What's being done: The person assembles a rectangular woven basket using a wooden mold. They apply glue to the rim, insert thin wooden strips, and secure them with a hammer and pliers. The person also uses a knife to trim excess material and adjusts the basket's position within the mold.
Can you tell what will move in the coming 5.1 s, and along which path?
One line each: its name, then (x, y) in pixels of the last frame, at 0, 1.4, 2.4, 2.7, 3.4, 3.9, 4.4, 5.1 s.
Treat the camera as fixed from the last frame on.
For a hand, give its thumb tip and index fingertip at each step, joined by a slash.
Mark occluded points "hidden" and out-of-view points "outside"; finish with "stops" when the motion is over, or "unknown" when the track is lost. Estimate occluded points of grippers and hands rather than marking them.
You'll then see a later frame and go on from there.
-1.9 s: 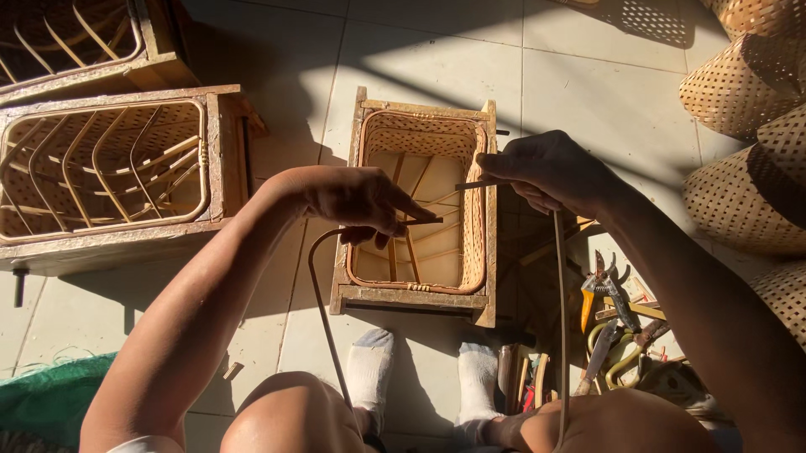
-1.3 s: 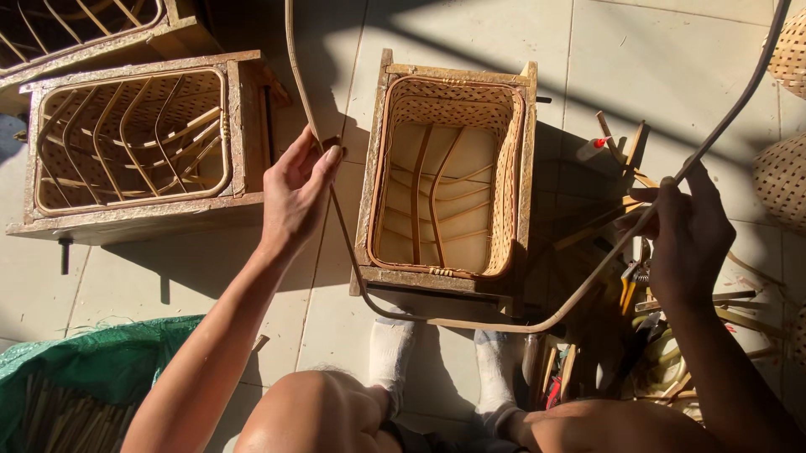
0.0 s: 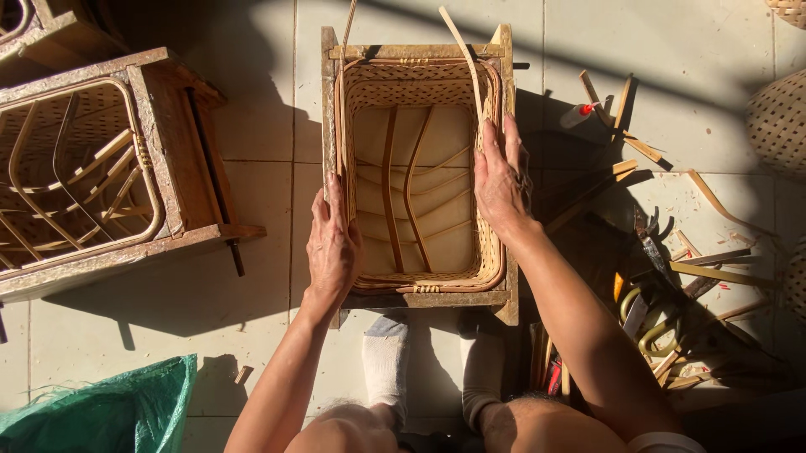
long thin bent bamboo strip: (416, 281) (445, 295) (433, 295) (420, 298) (420, 308) (419, 313) (420, 312) (406, 290)
wooden mold holding a woven basket with two lengthwise ribs: (418, 176) (420, 187) (427, 184) (407, 184) (413, 195) (411, 202) (412, 202) (406, 173)
left hand: (345, 222)/(325, 173) (498, 308)/(496, 304) (401, 101)/(403, 103) (409, 103)/(412, 97) (428, 122)/(433, 76) (450, 109)/(437, 57) (453, 112)/(428, 69) (353, 106)/(295, 61)
right hand: (479, 155)/(487, 120) (480, 177)/(487, 144) (476, 185)/(499, 141) (476, 184)/(503, 152) (472, 134)/(492, 105) (473, 122)/(496, 88) (470, 115)/(485, 93) (400, 259)/(399, 262)

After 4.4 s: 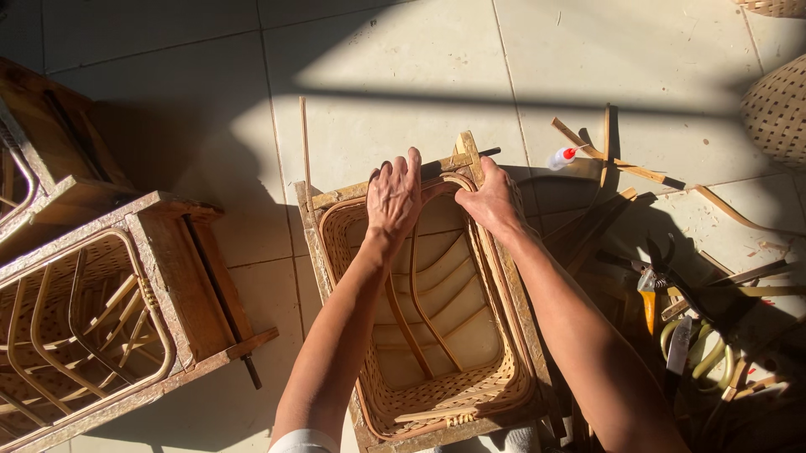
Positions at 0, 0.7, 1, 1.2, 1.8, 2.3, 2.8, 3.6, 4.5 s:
long thin bent bamboo strip: (453, 409) (433, 395) (439, 394) (445, 386) (444, 389) stops
wooden mold holding a woven basket with two lengthwise ribs: (422, 299) (412, 278) (410, 285) (411, 279) (412, 279) (422, 274) (425, 284) (415, 284) (409, 277)
left hand: (447, 189)/(413, 152) (344, 218)/(280, 194) (330, 243)/(306, 205) (329, 249)/(304, 207) (331, 246)/(303, 206) (336, 248)/(312, 205) (415, 349)/(400, 347) (428, 384)/(403, 404) (320, 266)/(293, 228)
right hand: (464, 189)/(475, 161) (422, 354)/(423, 354) (373, 427)/(383, 407) (384, 399)/(381, 410) (374, 414)/(386, 404) (422, 379)/(440, 394) (468, 408)/(469, 390) (497, 408)/(498, 393) (392, 430)/(374, 395)

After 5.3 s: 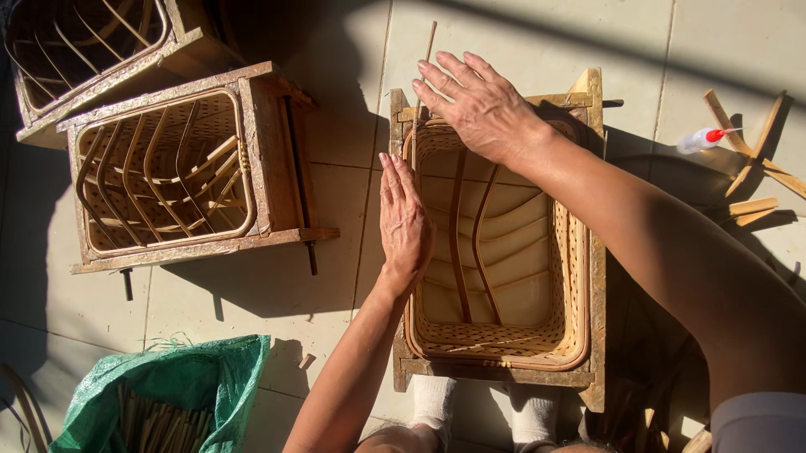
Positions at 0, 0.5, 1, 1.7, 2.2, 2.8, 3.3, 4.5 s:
left hand: (413, 210)/(394, 159) (409, 209)/(391, 165) (413, 139)/(393, 137) (415, 150)/(393, 140) (415, 149)/(395, 141) (417, 143)/(391, 124) (422, 144)/(402, 126) (485, 133)/(511, 117)
right hand: (462, 98)/(421, 81) (466, 120)/(475, 131) (454, 121)/(459, 131) (424, 130)/(418, 121) (409, 358)/(425, 350) (434, 383)/(426, 334) (539, 128)/(541, 112) (582, 145)/(596, 139)

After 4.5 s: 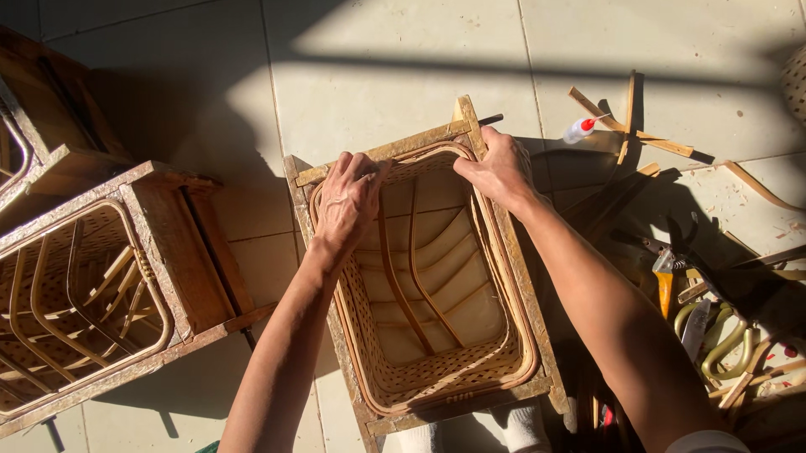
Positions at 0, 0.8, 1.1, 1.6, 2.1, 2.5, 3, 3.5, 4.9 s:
pruning shears with orange handle: (667, 262) (667, 262) (664, 260) (660, 257) (778, 231) (432, 252) (420, 223) (418, 211) (654, 211)
left hand: (374, 175)/(392, 155) (381, 170)/(388, 156) (379, 164)/(379, 165) (382, 165)/(384, 159) (386, 171)/(397, 156) (379, 174)/(392, 153) (381, 175)/(389, 157) (379, 176)/(386, 162) (397, 177)/(395, 165)
right hand: (467, 162)/(479, 153) (441, 162)/(476, 125) (641, 213)/(664, 185) (640, 277)/(697, 253) (758, 238)/(745, 227) (426, 274)/(423, 260) (409, 244)/(420, 248) (410, 230)/(420, 244) (617, 193)/(655, 173)

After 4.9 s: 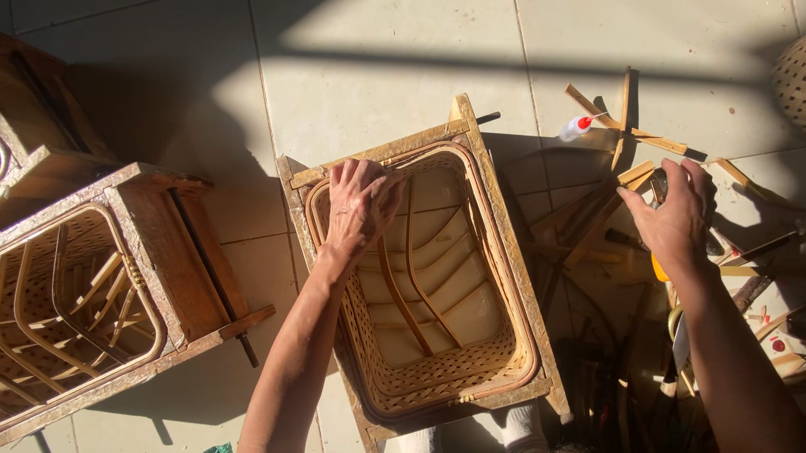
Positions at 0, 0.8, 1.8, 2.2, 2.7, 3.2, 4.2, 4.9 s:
long thin bent bamboo strip: (453, 398) (458, 391) (459, 390) (458, 387) (457, 383) (453, 384) (467, 383) (473, 374)
right hand: (619, 194)/(656, 174) (406, 168)/(408, 167) (408, 176)/(422, 169) (417, 180)/(409, 187) (419, 177)/(411, 185) (418, 180)/(429, 167) (454, 161)/(467, 155) (544, 373)/(522, 345)

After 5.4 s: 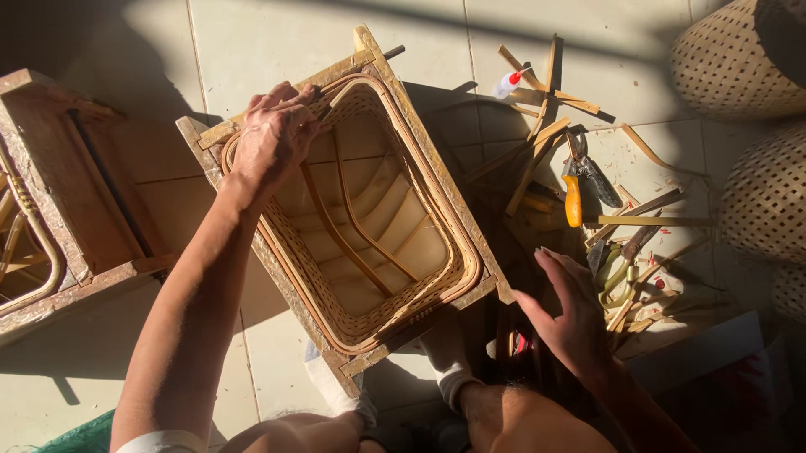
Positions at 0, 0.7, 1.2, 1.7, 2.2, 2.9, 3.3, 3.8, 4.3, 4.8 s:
hammer with dark handle: hidden (565, 311) (435, 352) (511, 297) (489, 334) (373, 341) (467, 232) (435, 262) (419, 273) (359, 318)
left hand: (318, 125)/(314, 120) (314, 125)/(311, 128) (315, 132)/(306, 134) (318, 124)/(315, 132) (318, 124)/(314, 131) (321, 120)/(306, 128) (324, 116)/(316, 121) (322, 114)/(318, 121) (314, 122)/(306, 123) (308, 122)/(300, 129)
right hand: (518, 298)/(537, 263) (550, 335)/(556, 326) (467, 378)/(456, 340) (528, 331)/(529, 315) (507, 357)/(500, 322) (414, 361)/(412, 329) (502, 268)/(504, 242) (464, 280)/(468, 258) (443, 293)/(442, 259) (393, 332)/(412, 333)

